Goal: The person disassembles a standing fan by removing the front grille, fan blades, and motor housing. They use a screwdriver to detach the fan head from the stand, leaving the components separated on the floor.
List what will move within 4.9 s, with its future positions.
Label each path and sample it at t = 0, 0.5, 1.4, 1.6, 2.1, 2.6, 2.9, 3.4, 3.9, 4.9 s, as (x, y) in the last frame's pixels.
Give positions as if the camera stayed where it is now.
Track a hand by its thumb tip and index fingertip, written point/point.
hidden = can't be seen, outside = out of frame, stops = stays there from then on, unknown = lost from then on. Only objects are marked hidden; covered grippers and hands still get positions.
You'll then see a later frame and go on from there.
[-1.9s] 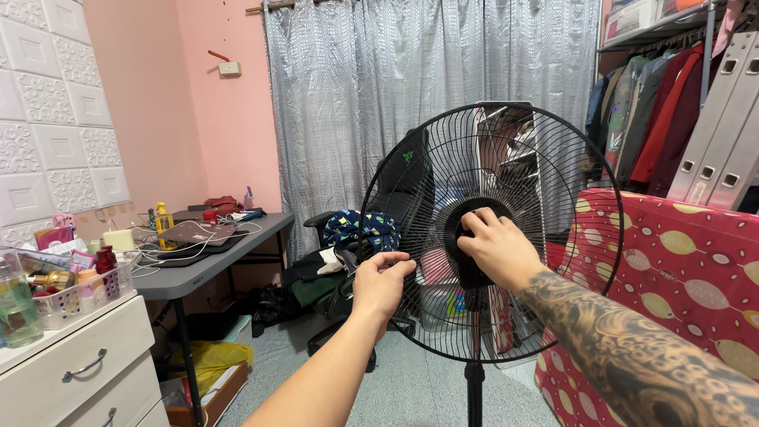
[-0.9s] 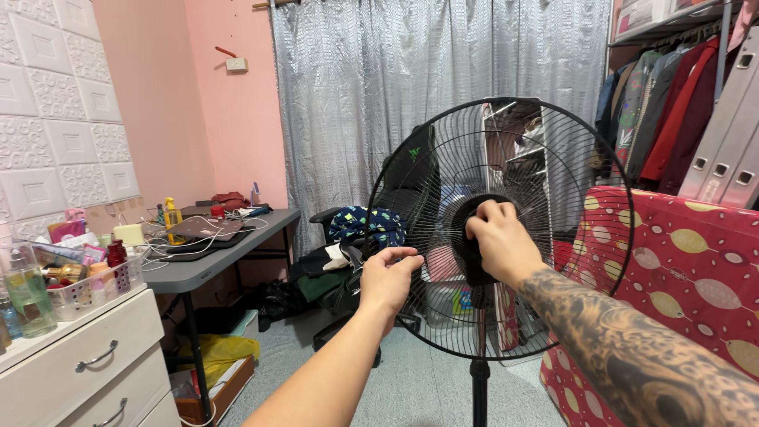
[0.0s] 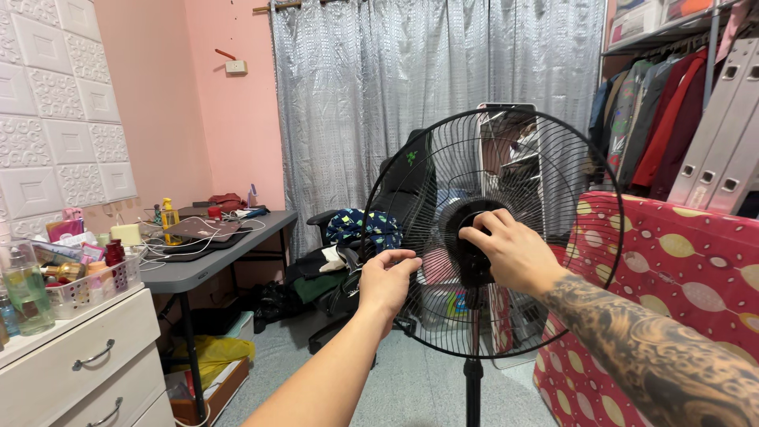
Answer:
black plastic lock nut: (477, 228) (483, 235) (425, 289) (366, 309) (322, 353) (335, 407) outside outside outside outside
left hand: (419, 262)/(415, 257) (423, 277)/(420, 271) (379, 301)/(379, 293) (336, 309)/(345, 304) (268, 352)/(280, 341) (282, 402)/(290, 394) (296, 423)/(301, 419) (294, 420)/(299, 416) (286, 396)/(291, 389) (318, 319)/(328, 303)
right hand: (494, 259)/(463, 231) (491, 268)/(476, 233) (413, 317)/(415, 261) (373, 331)/(363, 297) (310, 374)/(312, 343) (322, 415)/(324, 401) outside outside (336, 384)/(337, 388) (396, 310)/(377, 312)

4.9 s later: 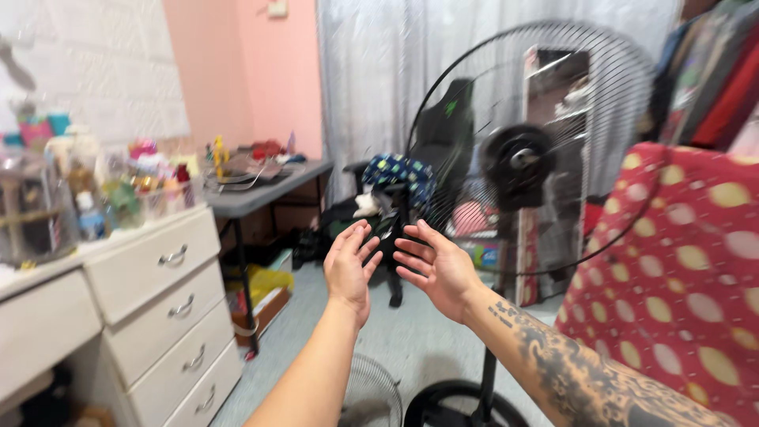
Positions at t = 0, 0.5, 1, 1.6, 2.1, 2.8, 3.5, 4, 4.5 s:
black wire rear fan grille: (528, 148) (528, 148) (528, 148) (500, 197) (519, 184) (489, 183) (336, 235) (334, 282) (352, 336)
left hand: (356, 230)/(363, 222) (458, 191)/(455, 186) (484, 189)/(475, 189) (413, 163)/(387, 140) (405, 195)/(404, 192) (352, 218)/(353, 213) (210, 287)/(215, 279) (273, 296)/(243, 282) (325, 342)/(328, 338)
right hand: (426, 224)/(407, 231) (552, 175)/(540, 183) (538, 193)/(537, 201) (623, 183)/(625, 193) (637, 200)/(627, 194) (623, 191)/(611, 184) (455, 203)/(446, 206) (424, 261)/(418, 268) (418, 339)/(420, 348)

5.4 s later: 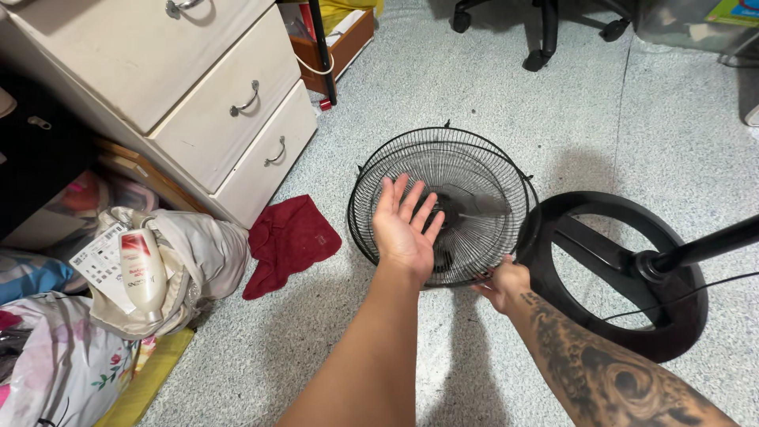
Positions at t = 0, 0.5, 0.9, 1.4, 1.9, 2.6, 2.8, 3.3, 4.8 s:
black wire rear fan grille: (444, 213) (424, 214) stops
left hand: (382, 183)/(403, 176) (391, 187)/(415, 178) (405, 194)/(430, 183) (513, 171)/(544, 156) unknown
right hand: (505, 254)/(491, 262) (511, 182)/(491, 182) (562, 175)/(526, 176) outside/(700, 107) unknown

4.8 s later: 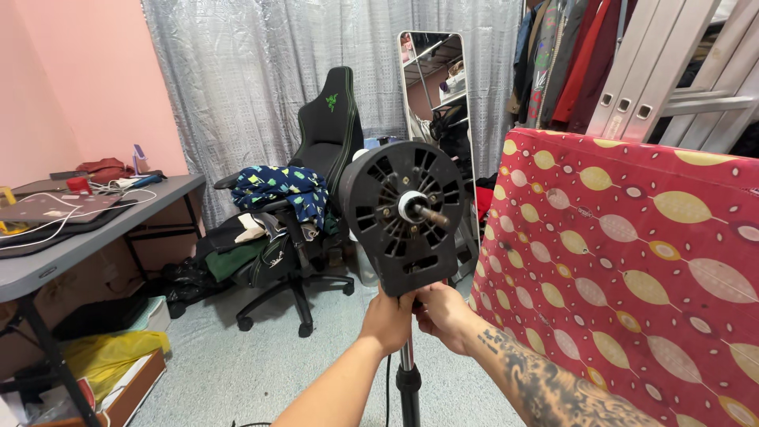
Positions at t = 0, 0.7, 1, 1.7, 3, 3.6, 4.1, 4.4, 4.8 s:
left hand: (413, 285)/(402, 285) (422, 271)/(426, 260) stops
right hand: (418, 291)/(409, 297) (427, 283)/(425, 312) (427, 292)/(430, 307) (428, 297)/(423, 290) (433, 290)/(424, 295) (427, 307)/(423, 298) (431, 295)/(422, 308) (428, 293)/(421, 302) (433, 287)/(428, 292)

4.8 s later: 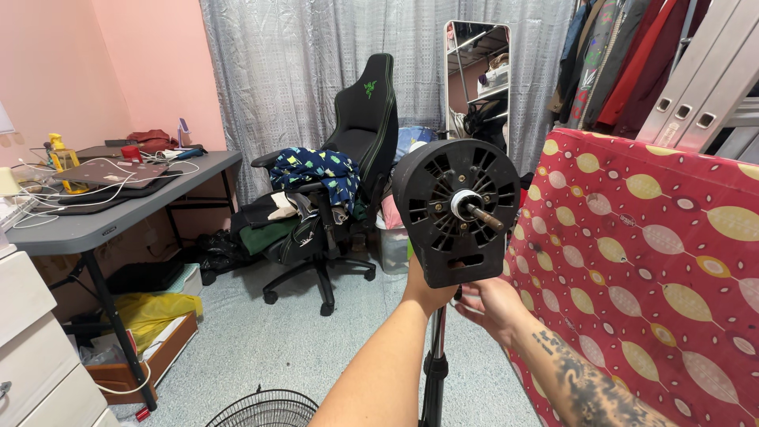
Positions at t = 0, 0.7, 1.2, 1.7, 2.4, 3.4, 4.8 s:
black fan motor head with cord: (457, 210) (457, 210) (457, 210) (457, 210) (457, 210) (462, 138) (388, 162)
left hand: (460, 262)/(462, 249) (458, 262)/(461, 248) (459, 261)/(462, 246) (458, 260)/(460, 246) (461, 262)/(461, 246) (474, 211)/(472, 196) outside
right hand: (465, 274)/(459, 279) (461, 295)/(458, 278) (462, 280)/(451, 292) (466, 281)/(457, 284) (459, 284)/(451, 288) (473, 251)/(457, 246) (377, 381)/(387, 318)

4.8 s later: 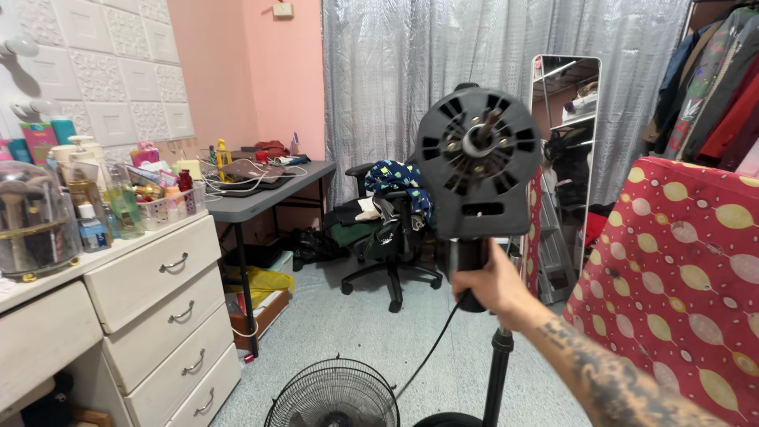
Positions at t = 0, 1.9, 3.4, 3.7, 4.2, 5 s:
black fan motor head with cord: (477, 160) (537, 168) (441, 217) (424, 251) (417, 310) (430, 334)
left hand: (405, 408)/(395, 409) (376, 378)/(376, 378) (420, 319)/(427, 325) (414, 338)/(409, 330) (399, 380)/(393, 374) outside/(380, 422)
right hand: (454, 283)/(461, 253) (495, 267)/(496, 262) (412, 285)/(415, 283) (404, 303)/(407, 302) (409, 351)/(412, 353) (420, 364)/(424, 370)

